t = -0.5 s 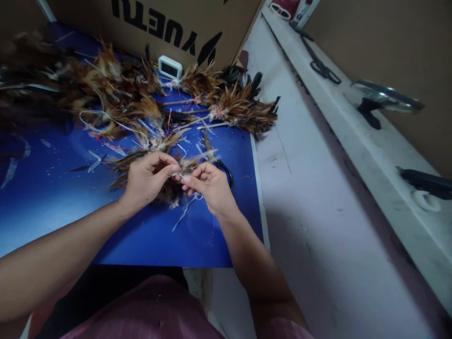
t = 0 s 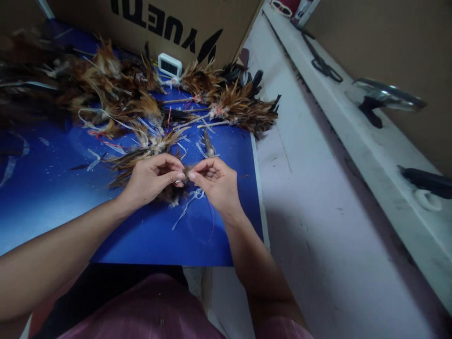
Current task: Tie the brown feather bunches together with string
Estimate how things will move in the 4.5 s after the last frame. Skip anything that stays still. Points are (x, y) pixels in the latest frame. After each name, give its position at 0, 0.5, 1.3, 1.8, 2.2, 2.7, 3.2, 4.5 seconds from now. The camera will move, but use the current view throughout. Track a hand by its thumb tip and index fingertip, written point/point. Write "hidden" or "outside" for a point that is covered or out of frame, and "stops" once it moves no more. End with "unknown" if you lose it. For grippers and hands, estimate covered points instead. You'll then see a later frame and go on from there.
left hand: (188, 175)/(182, 171) (191, 180)/(179, 173) (189, 184)/(182, 180) (185, 181)/(182, 180) (189, 181)/(183, 180) (188, 184)/(184, 183) (189, 184)/(184, 185) (191, 179)/(182, 178)
right hand: (189, 174)/(197, 171) (190, 174)/(199, 170) (186, 179)/(196, 175) (186, 184)/(183, 189) (194, 175)/(189, 170) (191, 179)/(183, 177) (191, 181)/(188, 184) (186, 175)/(187, 178)

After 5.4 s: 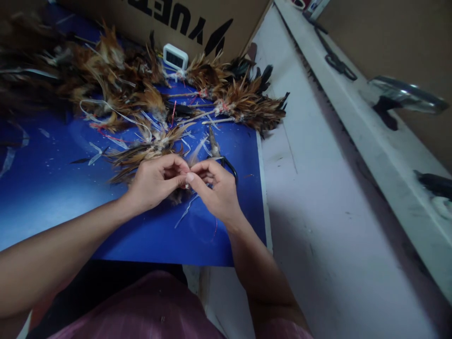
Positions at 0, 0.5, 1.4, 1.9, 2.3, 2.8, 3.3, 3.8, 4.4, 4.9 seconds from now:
small brown feather bunch: (191, 166) (194, 167) (192, 169) (192, 169) (190, 168) (189, 176) (190, 175) (191, 175) (190, 169) (192, 171)
right hand: (189, 173)/(192, 175) (196, 165)/(197, 171) (193, 168)/(195, 175) (194, 169)/(196, 173) (191, 176)/(193, 177) (184, 186)/(191, 176) (187, 178)/(193, 184) (188, 175)/(193, 185) (200, 166)/(194, 176) (192, 175)/(196, 182)

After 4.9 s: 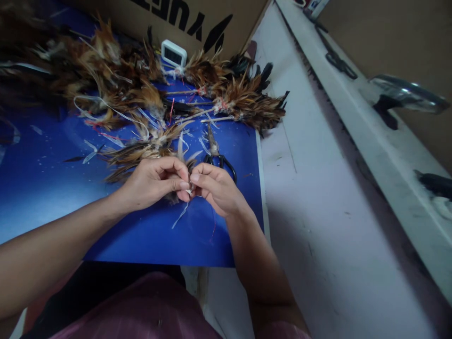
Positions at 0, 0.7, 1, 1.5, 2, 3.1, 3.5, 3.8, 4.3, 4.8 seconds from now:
left hand: (194, 183)/(187, 183) (193, 180)/(188, 177) (192, 178)/(187, 178) (192, 175)/(184, 176) (193, 175)/(184, 175) (196, 178)/(186, 173) (196, 179)/(186, 178) (195, 177)/(185, 176) stops

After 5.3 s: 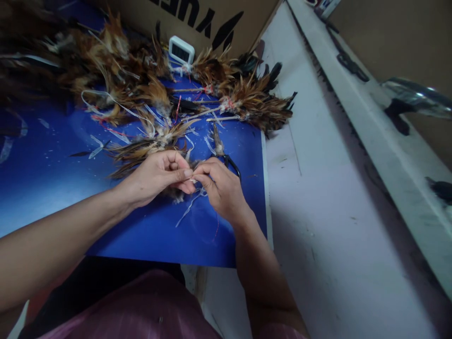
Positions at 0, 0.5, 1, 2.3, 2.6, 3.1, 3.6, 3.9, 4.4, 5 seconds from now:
small brown feather bunch: (194, 169) (195, 167) (194, 168) (195, 168) (195, 167) (194, 167) (196, 167) (196, 165) (196, 165) (199, 161)
left hand: (200, 173)/(189, 173) (200, 174)/(187, 171) (198, 175)/(186, 172) (197, 177)/(187, 172) (196, 177)/(187, 171) (196, 177)/(188, 172) (199, 174)/(190, 171) (197, 173)/(188, 169) (195, 176)/(187, 170) (194, 173)/(183, 165)

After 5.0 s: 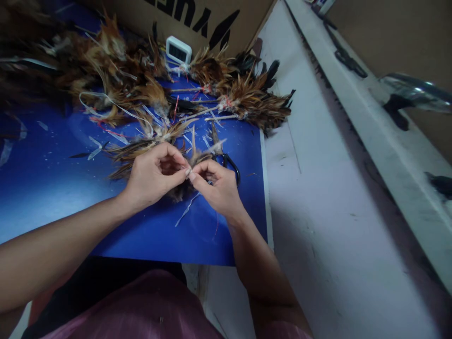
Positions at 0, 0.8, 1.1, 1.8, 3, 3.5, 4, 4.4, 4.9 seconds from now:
small brown feather bunch: (197, 160) (200, 160) (199, 160) (201, 158) (200, 150) (183, 138) (135, 102) outside outside
left hand: (193, 172)/(182, 165) (192, 170)/(179, 162) (191, 171)/(179, 161) (190, 165)/(176, 156) (193, 163)/(192, 173) (184, 154)/(176, 156) (145, 126)/(144, 137) outside outside
right hand: (191, 174)/(193, 178) (188, 172)/(193, 171) (189, 172)/(192, 171) (198, 168)/(201, 170) (203, 168)/(198, 172) (204, 165)/(198, 161) (208, 164)/(200, 162) stops

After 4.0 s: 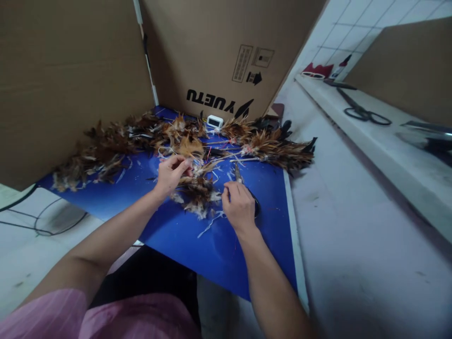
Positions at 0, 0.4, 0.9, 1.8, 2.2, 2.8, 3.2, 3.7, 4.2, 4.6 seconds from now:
small brown feather bunch: (189, 151) (124, 142) (99, 149) hidden hidden hidden hidden hidden hidden hidden
left hand: (192, 162)/(190, 167) (132, 156)/(130, 161) (105, 144)/(96, 145) (212, 192)/(214, 182) (207, 195)/(216, 196) (210, 200)/(219, 203) (207, 200)/(220, 207) (205, 199)/(219, 211) stops
right hand: (228, 189)/(223, 188) (229, 190)/(224, 188) (229, 190)/(224, 188) (208, 198)/(208, 197) (205, 203)/(209, 203) (202, 206)/(203, 201) (201, 207)/(203, 205) (200, 209)/(202, 203) (199, 209)/(199, 203) (201, 210)/(202, 206)

